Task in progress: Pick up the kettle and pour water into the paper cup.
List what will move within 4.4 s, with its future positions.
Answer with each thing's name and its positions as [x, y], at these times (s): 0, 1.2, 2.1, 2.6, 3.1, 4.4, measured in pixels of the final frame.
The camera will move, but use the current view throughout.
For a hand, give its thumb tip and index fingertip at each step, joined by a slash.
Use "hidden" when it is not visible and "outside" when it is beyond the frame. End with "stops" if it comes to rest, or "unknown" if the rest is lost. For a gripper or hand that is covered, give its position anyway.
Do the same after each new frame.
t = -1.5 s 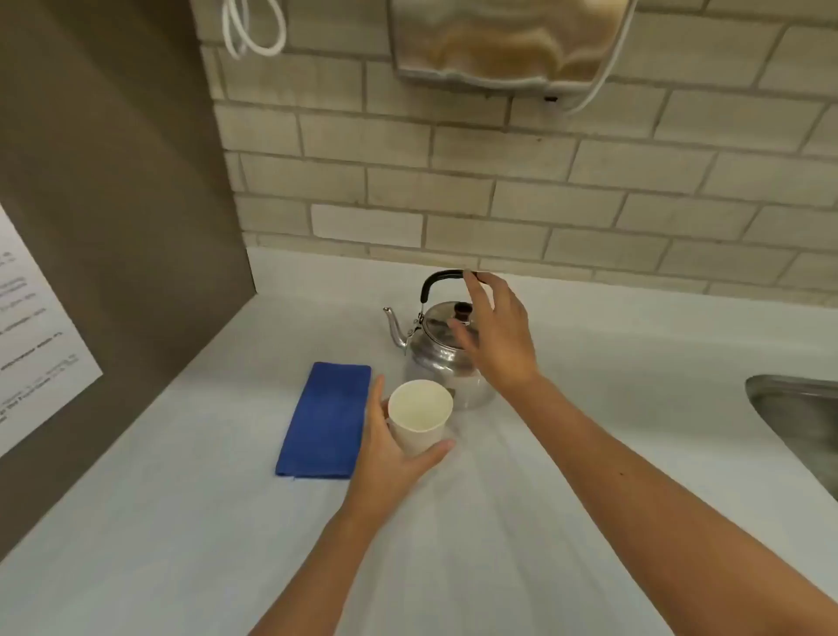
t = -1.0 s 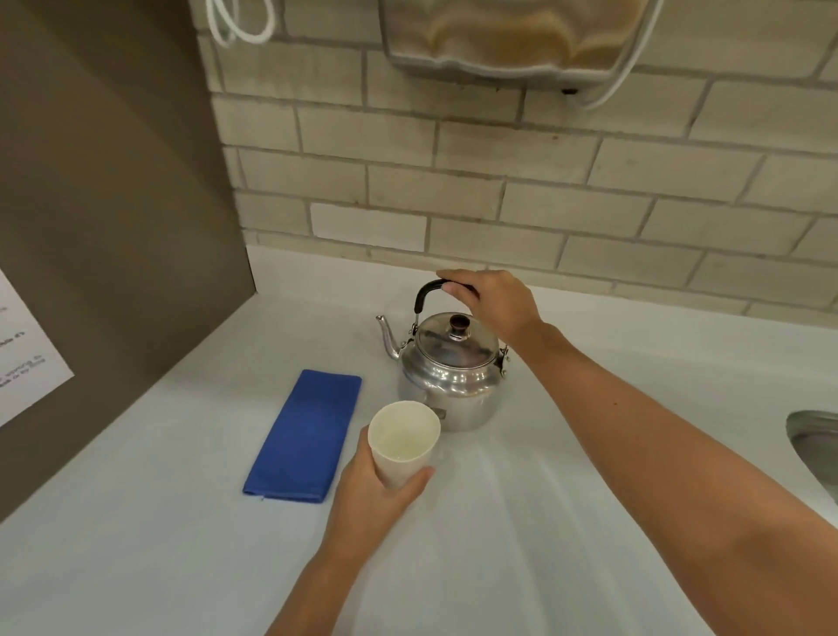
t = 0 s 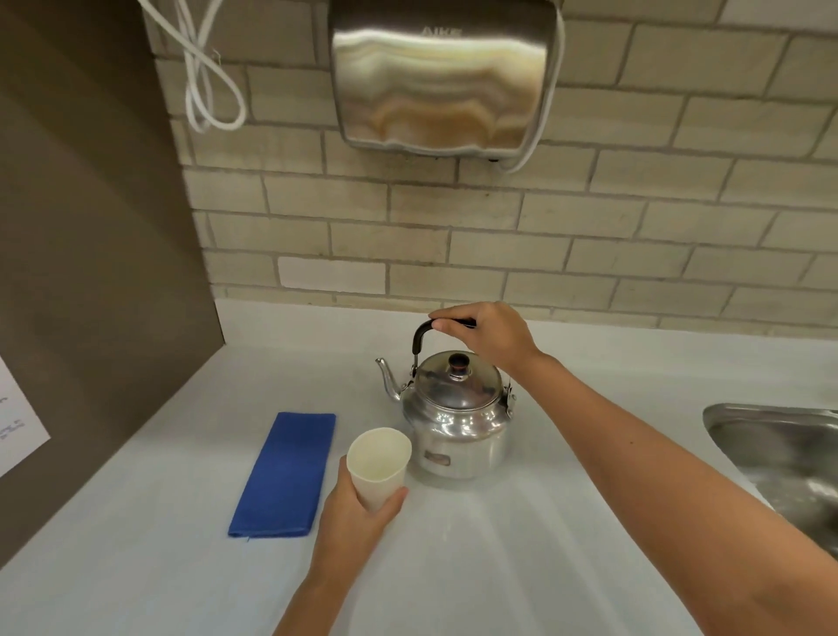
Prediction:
steel kettle with black handle: [456, 412] [522, 432] [529, 416] [531, 412] [536, 410] [525, 408]
right hand: [433, 323]/[430, 317] [419, 365]/[418, 356] [404, 365]/[404, 354] [402, 365]/[404, 354] [405, 367]/[407, 353] [392, 378]/[395, 365]

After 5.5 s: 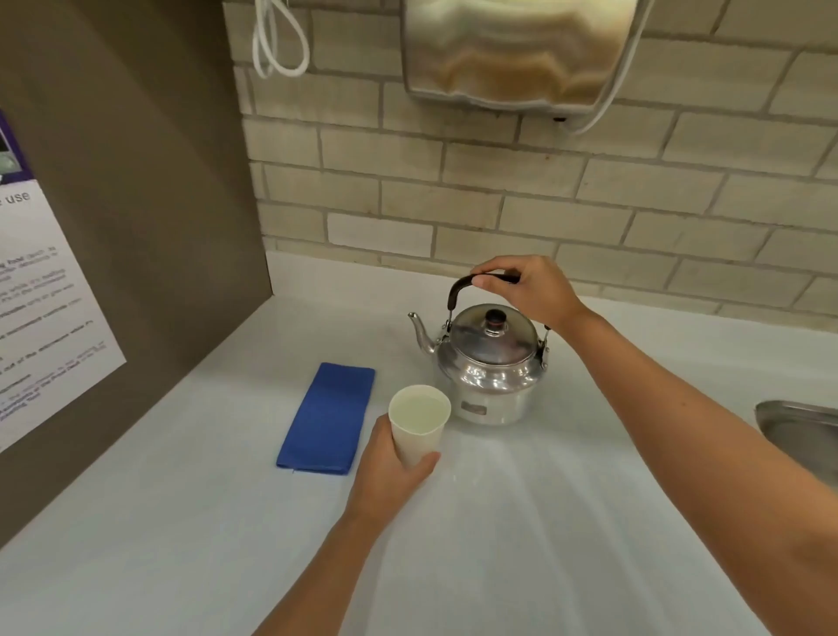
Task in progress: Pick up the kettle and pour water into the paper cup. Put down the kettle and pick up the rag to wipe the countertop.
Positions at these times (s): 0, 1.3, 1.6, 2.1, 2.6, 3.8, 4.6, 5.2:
steel kettle with black handle: [490, 363] [457, 366] stops
folded blue rag: [327, 418] [327, 418] [327, 418] [333, 415] [328, 426] [471, 535] [461, 600] [497, 539]
left hand: [440, 452]/[406, 411] [438, 454]/[408, 409] [427, 465]/[408, 418] [351, 400]/[354, 371] [349, 409]/[362, 383] [498, 502]/[484, 457] [495, 559]/[479, 502] [529, 506]/[518, 463]
right hand: [473, 280]/[471, 277] [482, 307]/[480, 287] [492, 405]/[491, 375] [462, 511]/[475, 473] [464, 513]/[474, 476] [531, 507]/[522, 472] [541, 513]/[530, 475] [565, 509]/[547, 477]

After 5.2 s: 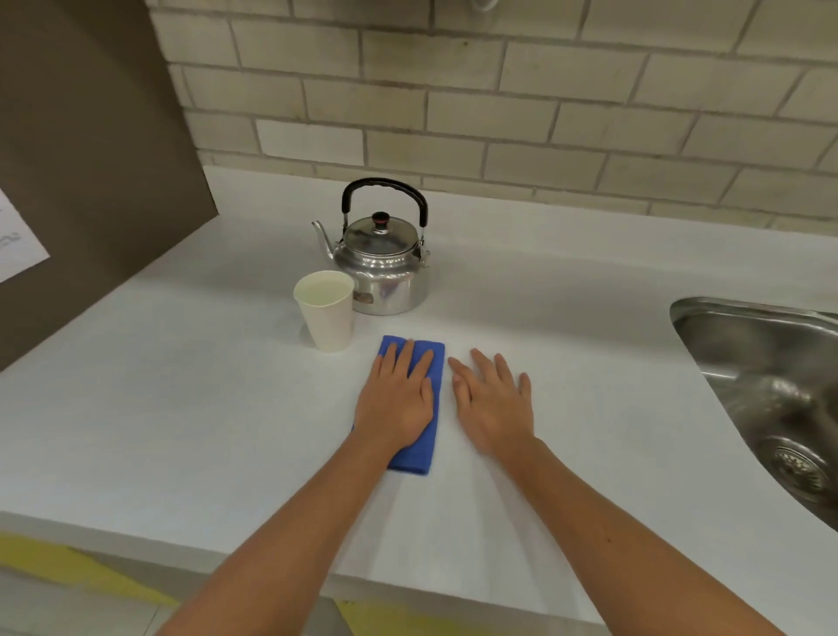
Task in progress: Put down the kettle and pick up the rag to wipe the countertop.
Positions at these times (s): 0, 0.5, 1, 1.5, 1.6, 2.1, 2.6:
folded blue rag: [401, 404] [228, 407] [235, 341] [389, 430] [403, 397] [324, 437] [236, 348]
left hand: [427, 374]/[424, 342] [251, 376]/[248, 344] [256, 320]/[260, 294] [419, 398]/[413, 359] [428, 370]/[422, 339] [353, 407]/[362, 370] [260, 325]/[262, 298]
right hand: [460, 377]/[453, 355] [433, 367]/[447, 356] [434, 366]/[446, 354] [449, 367]/[450, 353] [455, 367]/[454, 355] [435, 362]/[449, 358] [416, 365]/[439, 350]

